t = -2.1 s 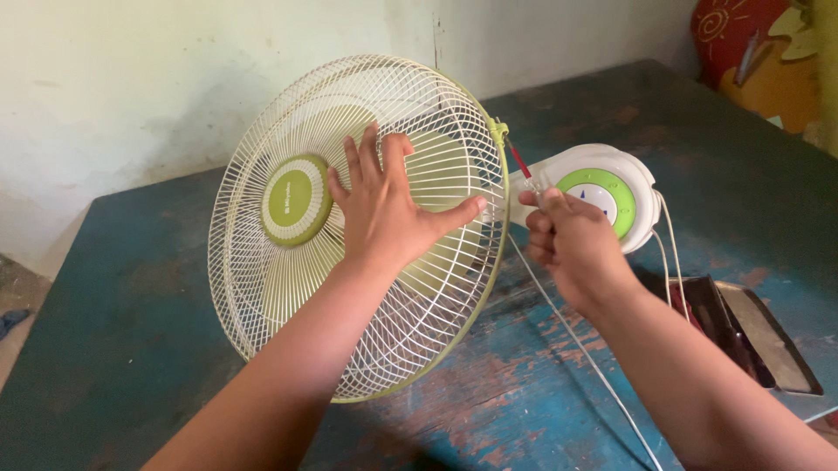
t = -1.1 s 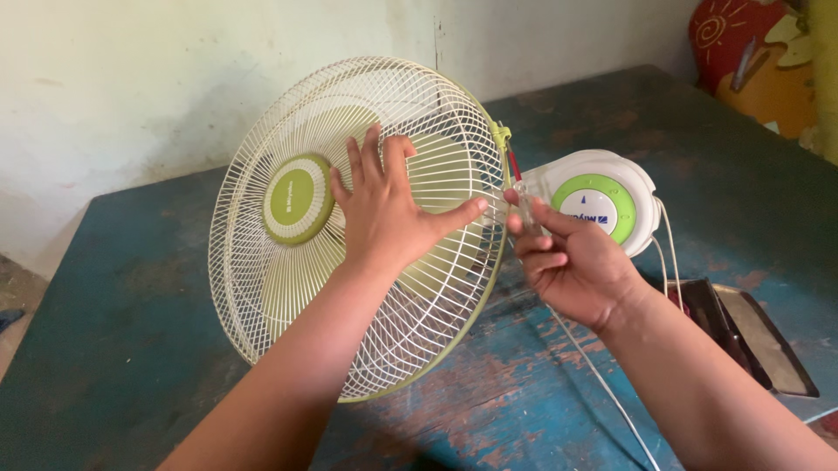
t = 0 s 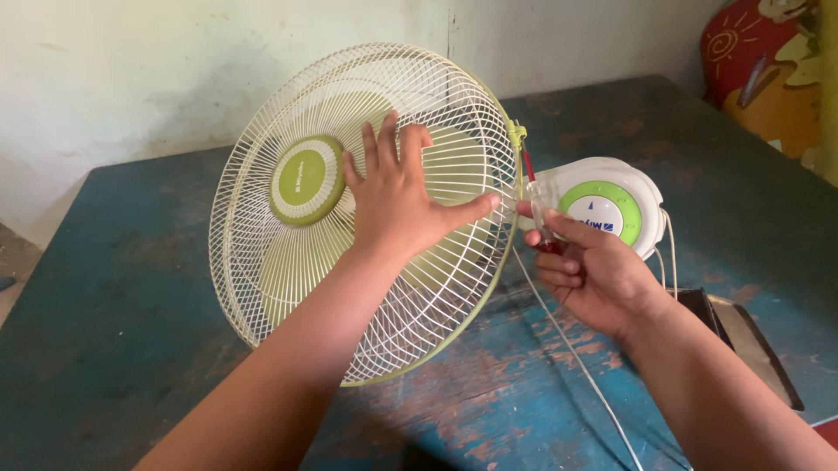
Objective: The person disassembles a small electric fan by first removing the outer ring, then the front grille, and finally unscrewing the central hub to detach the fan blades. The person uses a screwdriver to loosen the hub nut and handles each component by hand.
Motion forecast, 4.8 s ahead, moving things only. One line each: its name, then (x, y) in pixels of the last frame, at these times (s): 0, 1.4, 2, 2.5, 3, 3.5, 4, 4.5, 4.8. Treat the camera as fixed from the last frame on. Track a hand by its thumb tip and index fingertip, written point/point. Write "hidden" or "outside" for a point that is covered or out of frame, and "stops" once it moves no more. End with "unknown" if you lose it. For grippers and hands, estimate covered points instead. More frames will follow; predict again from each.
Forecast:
left hand: (495, 203)/(425, 139) (497, 204)/(424, 144) (498, 201)/(422, 141) (500, 204)/(427, 143) (498, 200)/(427, 138) (497, 199)/(425, 135) (500, 201)/(422, 105) (495, 198)/(402, 111) (492, 195)/(401, 110)
right hand: (551, 213)/(518, 212) (560, 222)/(537, 223) (566, 221)/(551, 219) (566, 211)/(553, 207) (556, 206)/(550, 203) (549, 214)/(548, 196) (550, 212)/(540, 207) (547, 217)/(544, 196) (540, 221)/(553, 187)

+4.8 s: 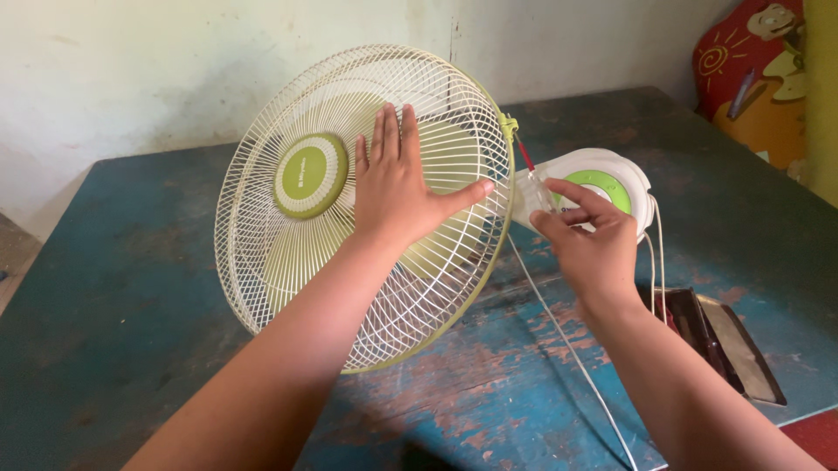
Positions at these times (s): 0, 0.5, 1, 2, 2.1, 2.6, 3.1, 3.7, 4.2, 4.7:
left hand: (490, 192)/(405, 109) (497, 198)/(410, 110) (497, 197)/(412, 109) (430, 149)/(406, 107) stops
right hand: (534, 218)/(547, 187) (551, 188)/(525, 184) (551, 197)/(526, 191) (547, 188)/(514, 188) (555, 204)/(524, 201) (533, 203)/(517, 203) (522, 209)/(532, 190) (532, 207)/(527, 201) (539, 196)/(527, 195) (531, 208)/(525, 196)

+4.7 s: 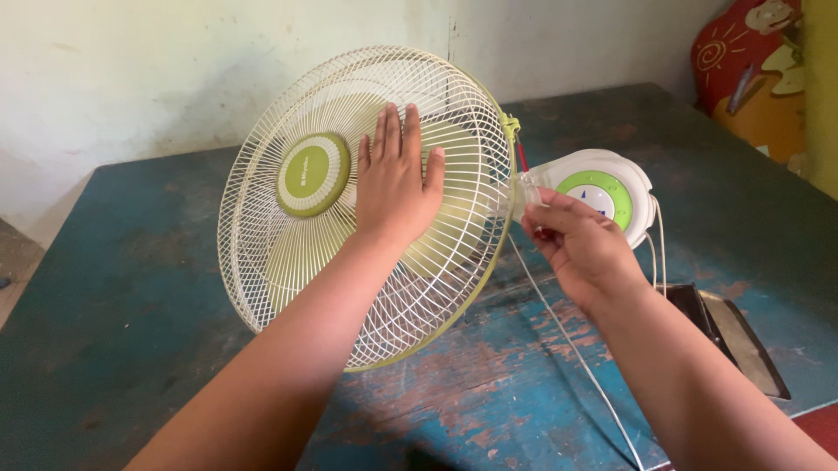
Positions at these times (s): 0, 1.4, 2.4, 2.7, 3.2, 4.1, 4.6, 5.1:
right hand: (538, 205)/(531, 193) (549, 202)/(538, 203) (540, 209)/(540, 202) (558, 198)/(557, 204) (544, 203)/(539, 200) (551, 195)/(546, 197) (550, 196)/(541, 198) (541, 206)/(543, 187)

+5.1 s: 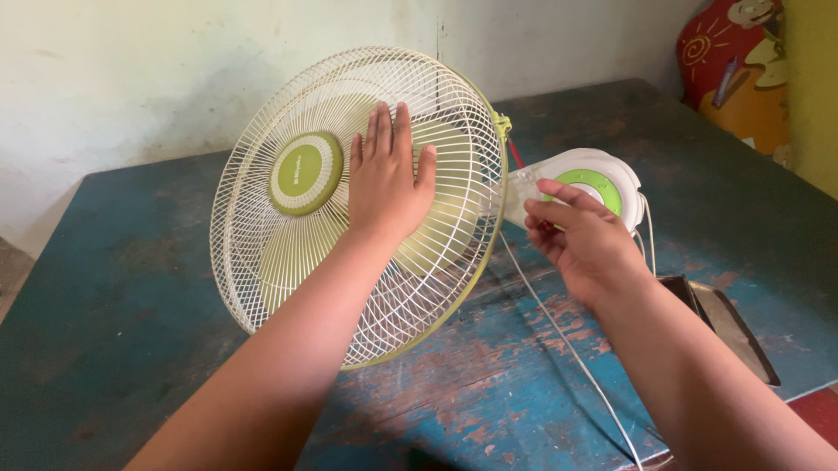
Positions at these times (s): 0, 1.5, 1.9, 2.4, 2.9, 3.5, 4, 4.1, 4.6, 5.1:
right hand: (536, 204)/(538, 185) (540, 190)/(539, 180) (540, 195)/(538, 185) (549, 179)/(551, 176) (540, 185)/(545, 178) (536, 184)/(533, 180) (552, 184)/(533, 175) (546, 184)/(534, 182) (537, 186)/(530, 184) (548, 182)/(528, 182)

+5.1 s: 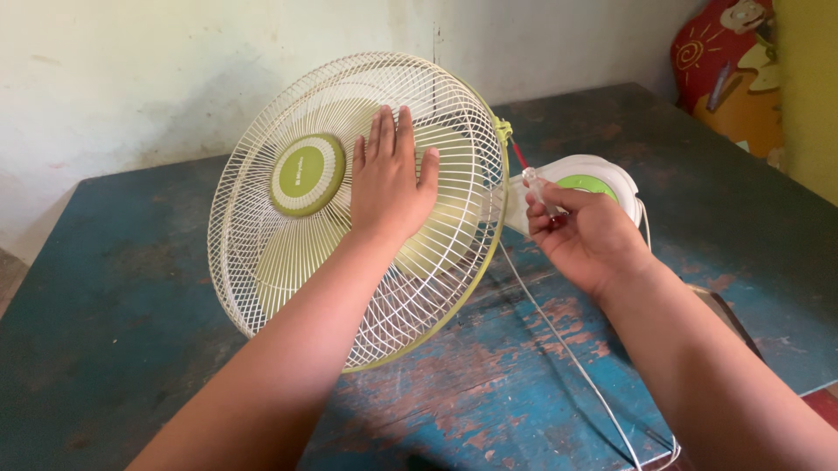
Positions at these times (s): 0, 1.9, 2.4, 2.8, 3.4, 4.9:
right hand: (547, 185)/(527, 184) (543, 186)/(526, 180) (532, 189)/(530, 173) (541, 184)/(534, 165) (527, 196)/(530, 171) (517, 193)/(519, 176)

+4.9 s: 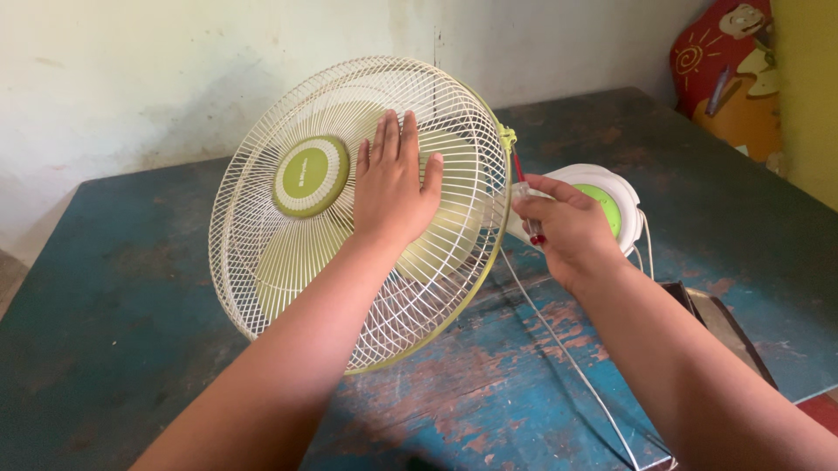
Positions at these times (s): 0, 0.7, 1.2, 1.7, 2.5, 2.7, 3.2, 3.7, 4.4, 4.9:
white and green electric fan: (360, 212) (362, 212) (366, 211) (382, 207) (398, 196) (399, 195) (403, 197) (409, 197) (404, 200) (393, 200)
red screwdriver with clear handle: (524, 191) (538, 185) (539, 178) (558, 192) (568, 205) (570, 207) (567, 212) (567, 191) (589, 199) (591, 251)
left hand: (434, 154)/(406, 113) (434, 153)/(405, 113) (446, 156)/(418, 113) (477, 161)/(454, 118) (508, 160)/(493, 124) (510, 162)/(494, 125) (516, 165)/(499, 131) (476, 164)/(450, 132) (483, 274)/(449, 195) (489, 264)/(477, 218)
right hand: (520, 199)/(522, 181) (529, 200)/(537, 174) (539, 185)/(535, 172) (556, 197)/(552, 186) (566, 208)/(563, 199) (568, 212)/(564, 202) (564, 220)/(564, 211) (562, 197)/(558, 216) (583, 209)/(571, 215) (589, 260)/(583, 254)

